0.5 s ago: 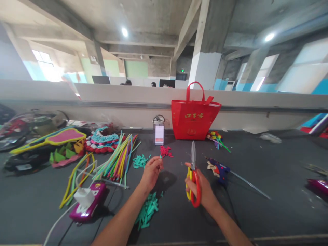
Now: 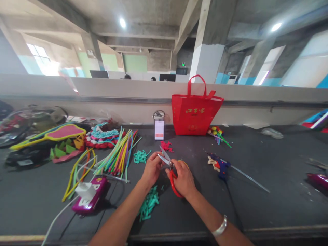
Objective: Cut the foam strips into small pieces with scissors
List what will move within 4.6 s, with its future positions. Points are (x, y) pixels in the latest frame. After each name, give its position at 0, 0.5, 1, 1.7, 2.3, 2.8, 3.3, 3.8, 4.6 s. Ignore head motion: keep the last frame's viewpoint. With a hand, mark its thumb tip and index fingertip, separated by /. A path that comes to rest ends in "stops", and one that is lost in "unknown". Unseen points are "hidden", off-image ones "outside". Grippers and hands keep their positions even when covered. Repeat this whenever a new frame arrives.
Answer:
scissors with red and yellow handles: (172, 170) (174, 169) (175, 169) (175, 168) (175, 169) (175, 171) (175, 171) (176, 169) (186, 162)
left hand: (164, 157)/(162, 156) (166, 158)/(163, 159) (165, 157)/(164, 157) (164, 157)/(163, 159) (164, 157)/(163, 159) (165, 157)/(164, 156) (166, 158)/(166, 157) (165, 157)/(165, 159) (144, 153)/(143, 154)
right hand: (169, 171)/(172, 162) (171, 168)/(173, 160) (172, 168)/(174, 161) (173, 167)/(175, 160) (174, 168)/(175, 161) (171, 169)/(172, 162) (171, 170)/(172, 162) (173, 168)/(174, 161) (183, 161)/(186, 156)

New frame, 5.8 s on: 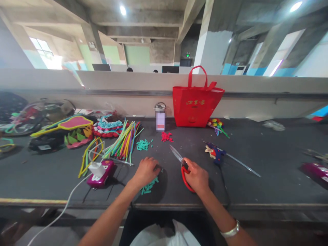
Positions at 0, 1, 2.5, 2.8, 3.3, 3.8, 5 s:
scissors with red and yellow handles: (184, 166) (184, 166) (185, 165) (184, 165) (184, 165) (185, 156) (185, 149)
small teal foam piece: hidden hidden hidden hidden hidden (166, 152) (176, 152)
left hand: (158, 170)/(159, 170) (162, 164)/(166, 164) (112, 211)/(114, 215) (142, 173)/(146, 174) (143, 170)/(145, 173) (165, 154)/(165, 155) (176, 165)/(172, 166)
right hand: (186, 168)/(184, 160) (186, 166)/(184, 158) (186, 166)/(184, 158) (185, 166)/(184, 158) (186, 166)/(183, 158) (183, 157)/(184, 149) (181, 149)/(181, 143)

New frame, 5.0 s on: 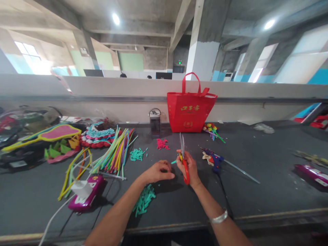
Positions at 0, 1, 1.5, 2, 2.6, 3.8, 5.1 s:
scissors with red and yellow handles: (183, 159) (175, 161) (174, 159) (175, 160) (176, 159) (185, 154) (186, 155)
small teal foam piece: (174, 163) (168, 160) (162, 160) (165, 165) hidden hidden hidden
left hand: (174, 178)/(170, 179) (168, 164)/(168, 165) (163, 163)/(163, 164) (164, 168)/(163, 169) (168, 166)/(165, 170) (157, 168)/(163, 160) (131, 168)/(136, 168)
right hand: (179, 159)/(178, 153) (170, 164)/(170, 154) (169, 160)/(168, 153) (170, 160)/(169, 153) (171, 161)/(169, 154) (180, 155)/(181, 149) (181, 155)/(182, 148)

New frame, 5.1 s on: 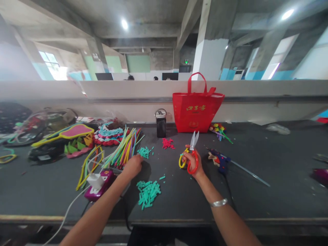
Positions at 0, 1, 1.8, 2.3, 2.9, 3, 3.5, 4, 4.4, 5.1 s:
scissors with red and yellow handles: (191, 153) (189, 153) (184, 155) (175, 159) (175, 161) (175, 161) (175, 160) (174, 161) (177, 157) (183, 156)
small teal foam piece: hidden hidden (175, 158) (166, 150) (166, 150) (166, 150) (164, 149) (165, 149) (164, 148) (175, 159)
left hand: (138, 165)/(143, 165) (116, 235)/(119, 241) (176, 161)/(176, 161) (168, 152)/(167, 151) (168, 153)/(166, 152) (168, 153)/(166, 152) (166, 152)/(165, 151) (167, 152)/(165, 151) (166, 151)/(165, 150) (175, 161)/(174, 161)
right hand: (185, 153)/(187, 147) (184, 154)/(185, 147) (178, 155)/(178, 148) (176, 162)/(174, 152) (177, 162)/(173, 154) (177, 162)/(174, 154) (177, 162)/(174, 154) (177, 162)/(173, 155) (177, 156)/(175, 150) (177, 156)/(177, 149)

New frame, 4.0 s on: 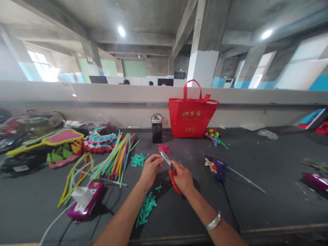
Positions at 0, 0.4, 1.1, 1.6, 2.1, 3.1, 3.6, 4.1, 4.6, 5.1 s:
scissors with red and yellow handles: (172, 169) (174, 165) (181, 164) (181, 163) (183, 163) (172, 169) stops
small teal foam piece: (162, 156) (161, 156) (172, 168) (172, 165) (173, 166) (164, 158) (162, 158) (162, 158) (163, 158) (165, 160)
left hand: (164, 160)/(163, 159) (163, 159)/(162, 158) (173, 170)/(172, 170) (173, 169)/(172, 170) (174, 168)/(173, 167) (164, 159)/(163, 159) (164, 160)/(164, 159) (164, 159)/(164, 158) (166, 160)/(165, 159) (167, 161)/(166, 160)
right hand: (175, 171)/(170, 163) (174, 164)/(173, 157) (175, 165)/(175, 157) (175, 165)/(176, 157) (177, 164)/(178, 156) (174, 171)/(171, 162) stops

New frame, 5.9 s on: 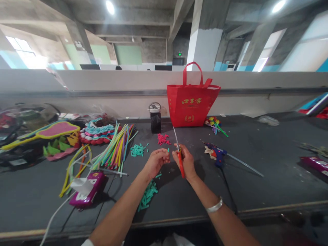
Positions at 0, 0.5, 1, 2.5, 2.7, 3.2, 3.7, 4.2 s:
scissors with red and yellow handles: (179, 153) (183, 151) (181, 153) (171, 157) (174, 155) (181, 151) (181, 153) (179, 153)
small teal foam piece: (168, 150) (173, 155) (172, 156) (161, 145) (162, 145) (172, 155) stops
left hand: (169, 154)/(168, 155) (169, 158)/(169, 159) (173, 158)/(172, 158) (163, 148)/(164, 147) (164, 149)/(164, 149) (171, 157)/(171, 158) (163, 149)/(162, 144) (173, 159)/(172, 158)
right hand: (174, 153)/(176, 146) (177, 152)/(178, 145) (175, 153)/(176, 145) (172, 158)/(169, 151) (173, 155)/(173, 148) (175, 152)/(176, 145) stops

